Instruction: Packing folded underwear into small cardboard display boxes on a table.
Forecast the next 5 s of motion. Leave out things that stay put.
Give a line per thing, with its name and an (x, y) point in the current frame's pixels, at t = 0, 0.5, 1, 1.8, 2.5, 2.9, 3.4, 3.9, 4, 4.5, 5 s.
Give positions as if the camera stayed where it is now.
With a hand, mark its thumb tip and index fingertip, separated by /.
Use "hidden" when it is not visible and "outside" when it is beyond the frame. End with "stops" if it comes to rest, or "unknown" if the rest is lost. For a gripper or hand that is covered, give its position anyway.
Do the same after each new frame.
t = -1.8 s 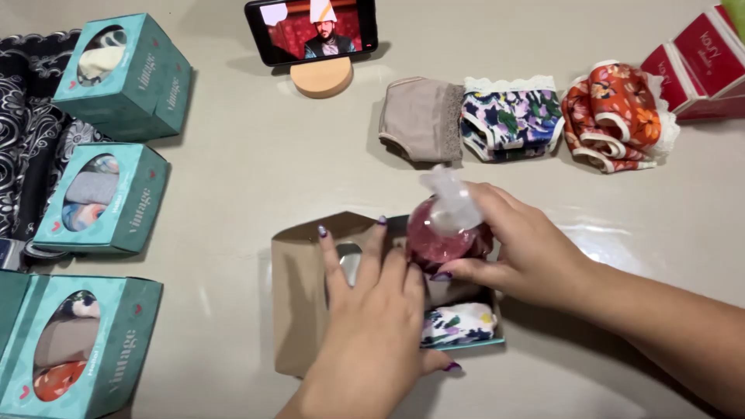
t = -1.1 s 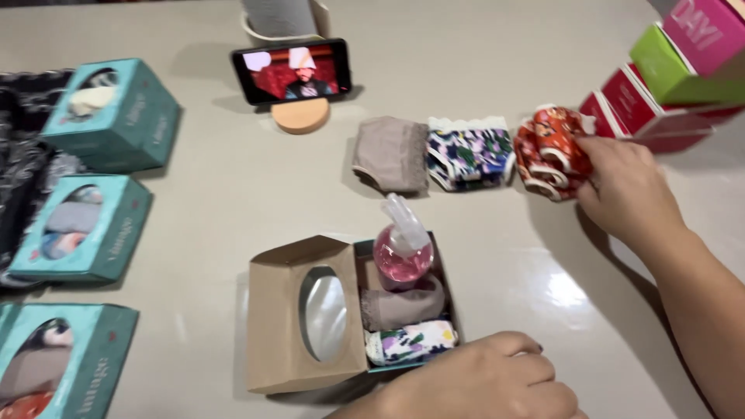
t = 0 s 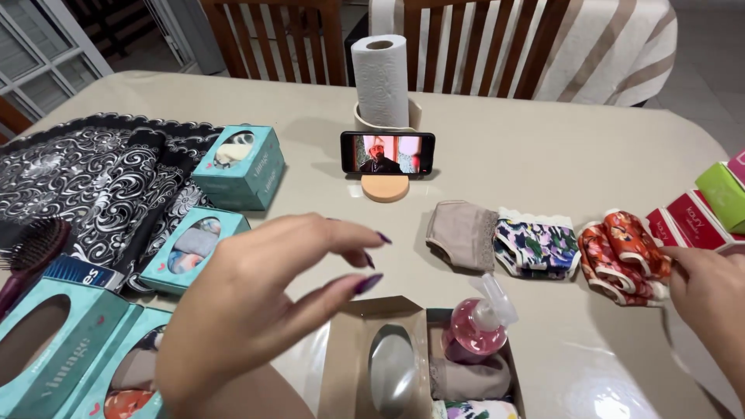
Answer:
orange floral underwear with lace trim: (634, 246) (636, 240) (680, 142) (459, 198) (451, 214) (459, 243) (444, 263) (408, 231) (404, 231) (418, 260) (429, 255)
left hand: (368, 280)/(378, 247) (342, 245)/(354, 215) (362, 224)/(379, 210) (438, 200)/(409, 133) (391, 207)/(411, 187) (402, 237)/(435, 177) (417, 264)/(397, 257) (367, 217)/(368, 214) (357, 231)/(353, 240) (328, 273)/(348, 278) (418, 275)/(398, 268)
right hand: (673, 268)/(661, 250) (678, 269)/(662, 239) outside/(726, 197) (503, 199)/(504, 196) (487, 233)/(480, 179) (502, 198)/(496, 169) (488, 220)/(473, 200) (470, 201)/(467, 197) (483, 207)/(458, 205) (482, 247)/(465, 233) (473, 235)/(462, 226)

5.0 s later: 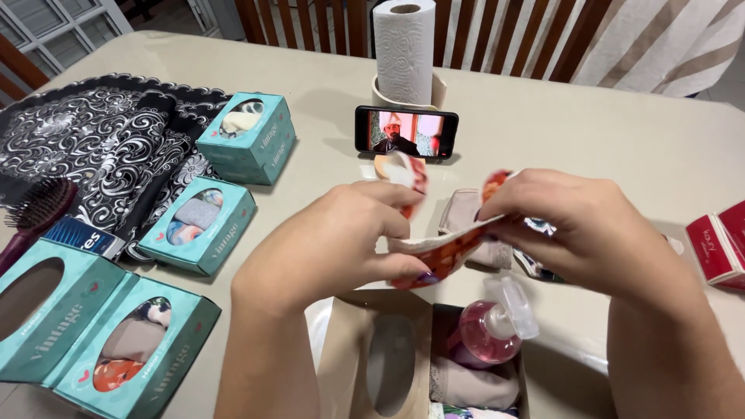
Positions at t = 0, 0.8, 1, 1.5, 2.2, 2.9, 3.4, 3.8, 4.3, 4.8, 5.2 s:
orange floral underwear with lace trim: (440, 254) (435, 256) (449, 246) (468, 266) (468, 247) (469, 258) (483, 253) (474, 273) (463, 219) (468, 226) (471, 231)
left hand: (426, 273)/(404, 262) (421, 241)/(434, 201) (406, 238)/(469, 159) (449, 235)/(444, 236) (445, 235)/(467, 217) (453, 242)/(467, 224) (469, 241)/(480, 217) (456, 277)/(515, 173) (440, 221)/(441, 197) (423, 223)/(437, 189) (447, 232)/(430, 210)
right hand: (494, 233)/(481, 221) (486, 277)/(481, 237) (485, 281)/(482, 223) (500, 259)/(493, 239) (496, 244)/(496, 215) (502, 278)/(510, 196) (501, 284)/(517, 195) (490, 283)/(488, 244) (486, 224)/(485, 153) (493, 209)/(470, 194) (488, 207)/(471, 198)

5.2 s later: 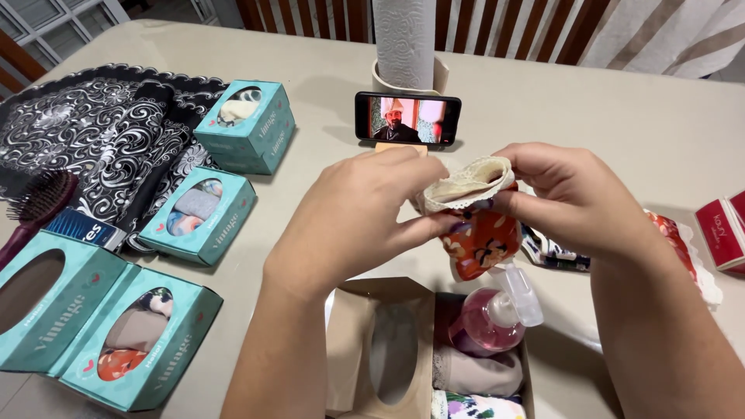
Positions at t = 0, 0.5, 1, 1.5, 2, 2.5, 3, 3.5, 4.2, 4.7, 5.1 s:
orange floral underwear with lace trim: (475, 219) (473, 216) (474, 205) (431, 154) (465, 188) (458, 186) (444, 167) (468, 125) (503, 150) (506, 193) (501, 169)
left hand: (450, 220)/(432, 197) (442, 215)/(429, 188) (450, 203)/(454, 148) (404, 151)/(405, 115) (440, 196)/(456, 161) (434, 180)/(448, 144) (423, 168)/(427, 143) (438, 155)/(412, 112) (497, 186)/(462, 135) (485, 207)/(503, 143) (476, 197)/(473, 151)
right hand: (493, 193)/(474, 185) (488, 193)/(469, 182) (488, 182)/(506, 165) (457, 174)/(433, 222) (455, 188)/(447, 161) (479, 174)/(472, 146) (489, 180)/(481, 126) (583, 133)/(604, 107) (499, 176)/(528, 128) (511, 215)/(569, 192) (503, 207)/(570, 147)

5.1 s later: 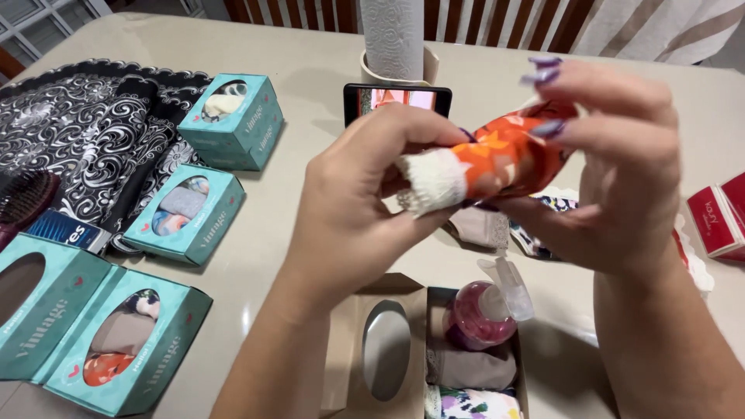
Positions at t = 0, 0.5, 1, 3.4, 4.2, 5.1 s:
orange floral underwear with lace trim: (489, 165) (490, 186) (477, 207) outside (455, 317) (467, 324)
left hand: (464, 195)/(460, 147) (469, 199)/(452, 158) (474, 214)/(472, 182) (454, 381)/(430, 365) (456, 380)/(439, 358) (458, 371)/(445, 324)
right hand: (493, 204)/(561, 141) (512, 199)/(520, 145) (489, 217)/(508, 178) outside/(683, 405) (469, 326)/(468, 302) (470, 336)/(464, 308)

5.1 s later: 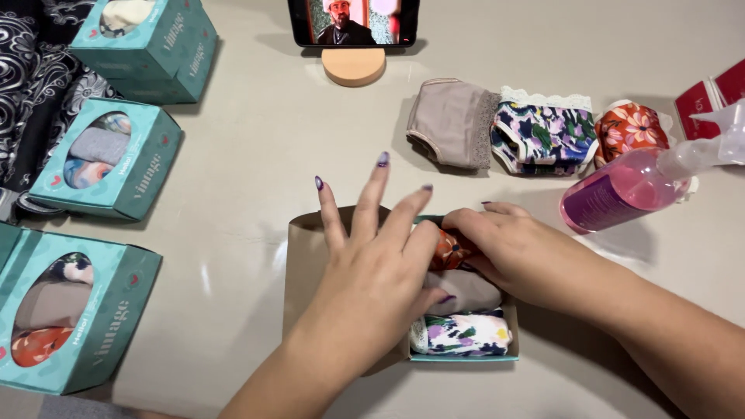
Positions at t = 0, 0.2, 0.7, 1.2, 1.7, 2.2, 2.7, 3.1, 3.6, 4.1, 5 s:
orange floral underwear with lace trim: (449, 248) (452, 250) (451, 250) (451, 249) (456, 242) (458, 236) (458, 236) (458, 236) (453, 235) (451, 236) (459, 234)
rolled taupe underwear: (462, 291) (462, 291) (462, 291) (462, 291) (462, 291) (461, 284) (461, 279) (457, 278) (466, 276) stops
rolled white and navy floral underwear: (461, 333) (461, 333) (461, 333) (461, 333) (461, 333) (461, 333) (461, 333) (461, 333) (461, 333) (461, 333) (482, 318)
left hand: (442, 296)/(426, 248) (445, 301)/(428, 242) (422, 258)/(421, 247) (411, 248)/(418, 248) (410, 234)/(425, 224) (429, 290)/(425, 270) (413, 286)/(419, 272) (415, 285)/(421, 273) (430, 241)/(412, 233) (421, 237)/(418, 232) (456, 302)/(448, 304)
right hand: (452, 260)/(445, 232) (458, 255)/(451, 230) (463, 255)/(454, 228) (475, 260)/(472, 248) (495, 250)/(483, 229) (494, 309)/(475, 263) (486, 276)/(486, 260) (484, 291)/(481, 275) (483, 252)/(479, 226) (459, 245)/(458, 218) (498, 305)/(508, 302)

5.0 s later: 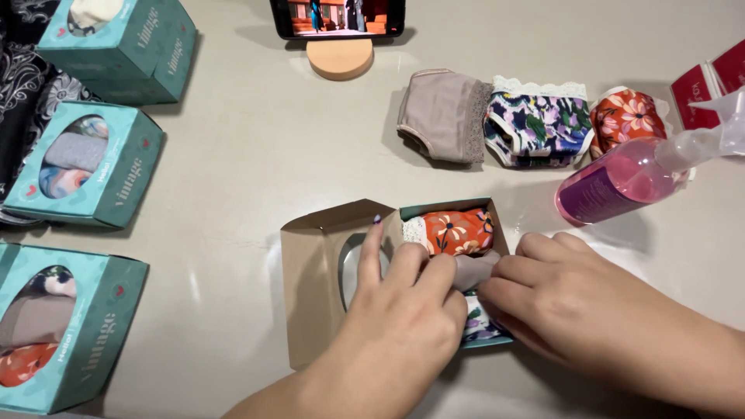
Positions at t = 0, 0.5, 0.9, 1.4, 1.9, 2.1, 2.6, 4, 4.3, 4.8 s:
pink spray bottle: (619, 180) (619, 180) (621, 296) (616, 375) (633, 405) (662, 334) (718, 203) outside stops
orange floral underwear with lace trim: (451, 232) (451, 232) (451, 232) (451, 232) (451, 232) (451, 232) (451, 232) (507, 284) (519, 309) hidden
teal cardboard box with oval window: (410, 280) (410, 280) (414, 283) (413, 282) (407, 279) (408, 282) (424, 281) (472, 263) (487, 276) (489, 280)
rolled taupe underwear: (471, 270) (471, 270) (471, 270) (471, 270) (471, 270) (471, 270) (471, 270) (469, 292) (484, 320) hidden
rolled white and navy floral underwear: (477, 319) (465, 322) (465, 322) (465, 322) (465, 322) (465, 322) (465, 322) (424, 293) (434, 320) hidden
left hand: (449, 307)/(442, 309) (278, 199)/(275, 179) (308, 232)/(307, 230) (292, 215)/(291, 238) (282, 196)/(274, 226) (284, 199)/(297, 207) (315, 287)/(298, 146) (398, 280)/(424, 240) (403, 289)/(434, 234) (406, 294)/(436, 230)
right hand: (493, 308)/(504, 304) (688, 201)/outside (656, 269)/(614, 186) (610, 324)/(552, 283) (643, 397)/(585, 328) (712, 321)/(672, 240) outside (550, 281)/(536, 203) (574, 285)/(540, 216) (558, 285)/(540, 225)

